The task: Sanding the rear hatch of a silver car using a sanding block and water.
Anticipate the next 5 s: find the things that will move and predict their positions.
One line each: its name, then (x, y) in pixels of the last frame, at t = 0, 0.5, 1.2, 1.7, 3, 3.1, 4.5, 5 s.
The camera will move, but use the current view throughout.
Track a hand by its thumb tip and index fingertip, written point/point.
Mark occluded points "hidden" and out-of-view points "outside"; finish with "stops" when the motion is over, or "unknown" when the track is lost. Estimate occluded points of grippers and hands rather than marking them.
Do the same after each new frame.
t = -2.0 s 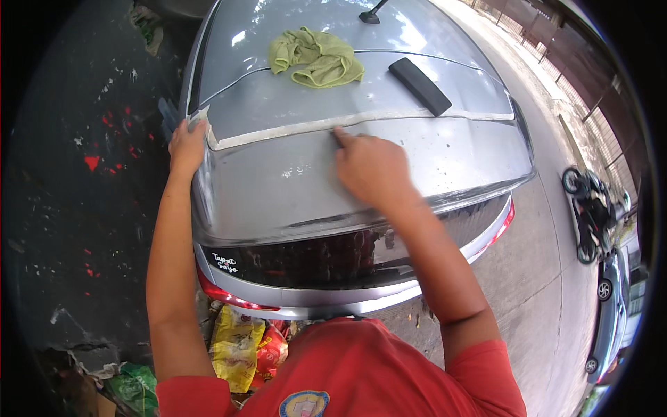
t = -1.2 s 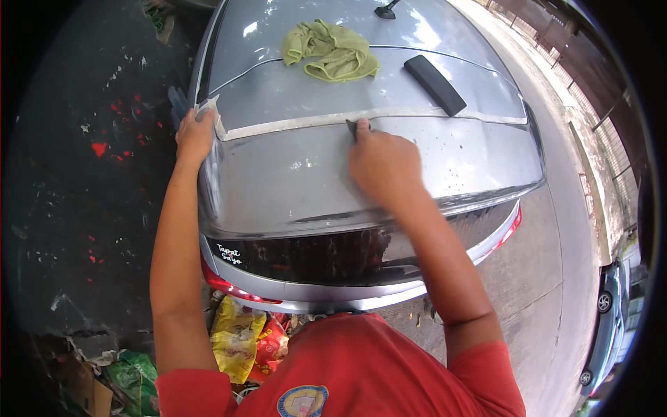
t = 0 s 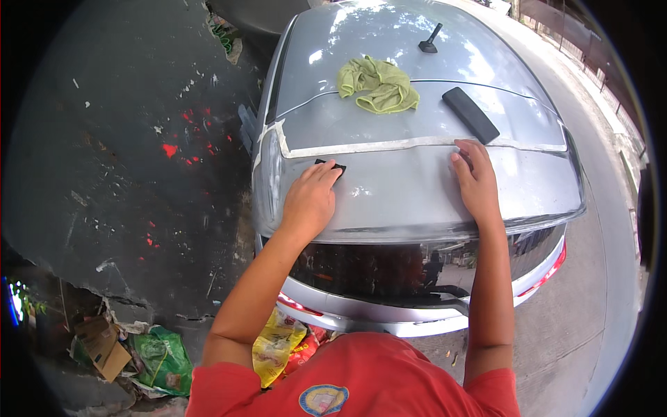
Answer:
dark sandpaper sheet: (331, 169) (317, 161) (303, 163) (354, 157) (447, 154) (447, 152) (354, 180) (370, 177)
left hand: (327, 186)/(337, 167) (326, 171)/(326, 156) (313, 175)/(309, 160) (359, 170)/(357, 154) (439, 164)/(445, 136) (439, 162)/(445, 135) (345, 193)/(360, 159) (360, 194)/(376, 161)
right hand: (458, 155)/(459, 145) (451, 164)/(455, 148) (452, 168)/(456, 150) (448, 167)/(453, 146) (455, 167)/(451, 166) (457, 165)/(453, 165) (440, 175)/(443, 164) (439, 175)/(450, 152)

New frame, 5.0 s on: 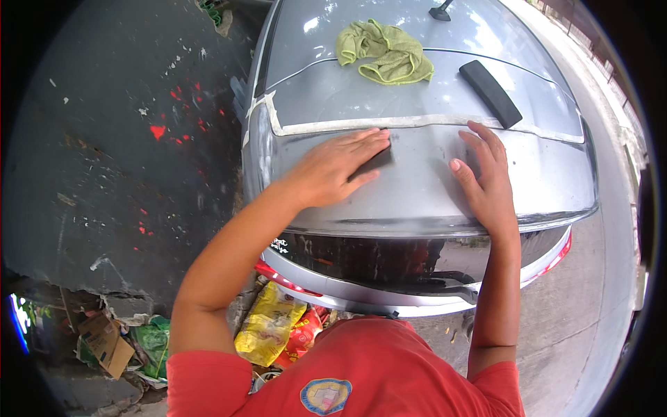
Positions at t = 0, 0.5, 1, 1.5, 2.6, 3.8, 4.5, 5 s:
dark sandpaper sheet: (373, 161) (347, 164) (347, 170) (420, 166) (440, 163) (395, 165) (296, 158) (285, 154)
left hand: (361, 179)/(380, 142) (346, 178)/(367, 141) (348, 180)/(367, 137) (405, 181)/(419, 138) (429, 172)/(439, 133) (383, 174)/(390, 136) (297, 165)/(286, 143) (306, 164)/(288, 139)
right hand: (453, 162)/(465, 135) (449, 160)/(466, 124) (446, 158)/(465, 121) (449, 155)/(468, 120) (476, 151)/(481, 119) stops

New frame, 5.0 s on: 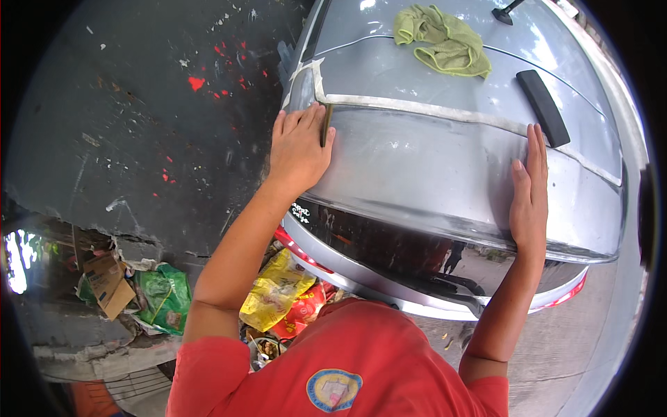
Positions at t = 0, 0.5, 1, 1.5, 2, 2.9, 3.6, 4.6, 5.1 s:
dark sandpaper sheet: (324, 123) (330, 135) (327, 136) (335, 138) (337, 141) (335, 133) (397, 149) (425, 152) (393, 143)
left hand: (344, 137)/(329, 109) (331, 144)/(316, 116) (329, 145)/(320, 117) (335, 149)/(325, 121) (339, 148)/(330, 119) (346, 148)/(350, 118) (388, 161)/(394, 124) (416, 163)/(412, 128) (389, 157)/(380, 124)

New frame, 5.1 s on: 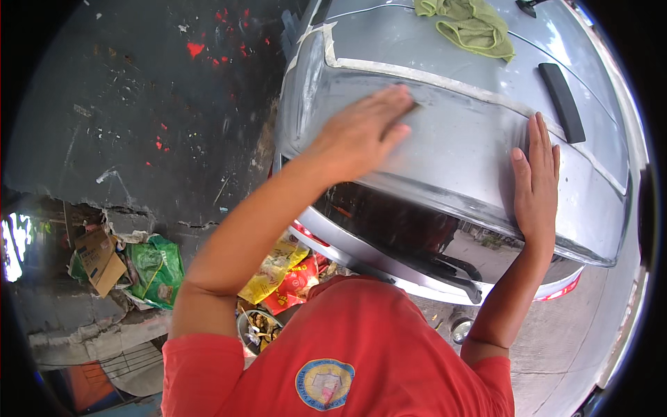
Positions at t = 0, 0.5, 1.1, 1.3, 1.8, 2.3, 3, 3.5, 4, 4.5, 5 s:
dark sandpaper sheet: (403, 113) (343, 87) (406, 112) (317, 139) (317, 118) (225, 50) (266, 65) (322, 79) (279, 71) (366, 67) (400, 70)
black rectangular sanding block: (562, 102) (562, 102) (562, 102) (562, 102) (562, 102) (562, 102) (562, 102) (562, 102) (562, 102) (554, 86) (416, 63)
left hand: (398, 127)/(390, 92) (373, 100)/(351, 78) (401, 123)/(378, 88) (325, 139)/(315, 110) (324, 122)/(317, 91) (225, 49)/(234, 50) (272, 72)/(277, 65) (339, 93)/(312, 77) (268, 73)/(276, 60) (342, 68)/(339, 59) (378, 72)/(391, 62)

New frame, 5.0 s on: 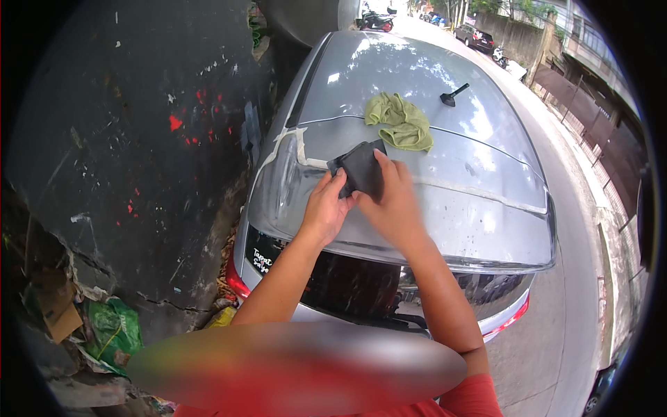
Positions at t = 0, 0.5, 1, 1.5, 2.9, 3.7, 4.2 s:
dark sandpaper sheet: (354, 169) (347, 170) (307, 170) (287, 150) (293, 133) (278, 156) (279, 167)
black rectangular sanding block: (367, 164) (356, 165) (312, 165) (290, 148) (296, 132) (283, 151) (283, 162)
left hand: (339, 170)/(347, 163) (336, 176)/(345, 171) (318, 180)/(326, 192) (299, 197)/(273, 180) (303, 198)/(280, 180) (300, 226)/(259, 205) (303, 228)/(259, 203)
right hand: (359, 196)/(377, 153) (347, 200)/(364, 156) (321, 189)/(309, 152) (292, 160)/(287, 144) (294, 141)/(295, 135) (288, 177)/(278, 168) (293, 185)/(279, 179)

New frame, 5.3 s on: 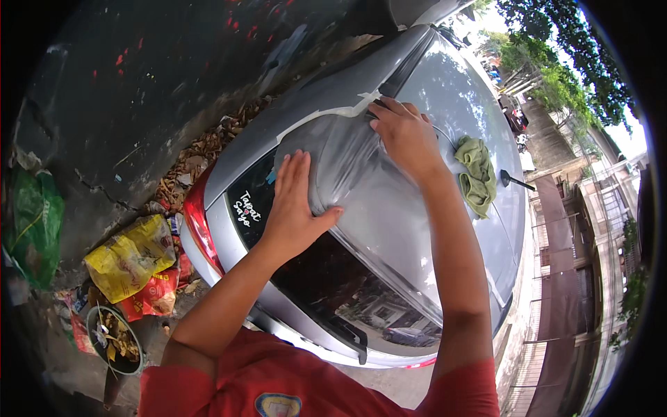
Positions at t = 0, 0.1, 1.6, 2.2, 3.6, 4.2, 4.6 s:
dark sandpaper sheet: (377, 107) (361, 116) (362, 166) (361, 182) (416, 198) (405, 198) (403, 181)
black rectangular sanding block: (382, 107) (368, 114) (367, 157) (362, 179) (435, 197) (435, 193) (411, 173)
left hand: (335, 212)/(304, 156) (329, 210)/(295, 156) (363, 160)/(351, 142) (353, 138)/(358, 125) (432, 174)/(427, 167) (422, 170)/(420, 162) (426, 192)/(416, 175)
right hand: (369, 139)/(368, 121) (356, 144)/(353, 125) (373, 215)/(408, 173) (377, 212)/(396, 189) (380, 214)/(425, 206) (409, 215)/(436, 207) (386, 208)/(418, 184)

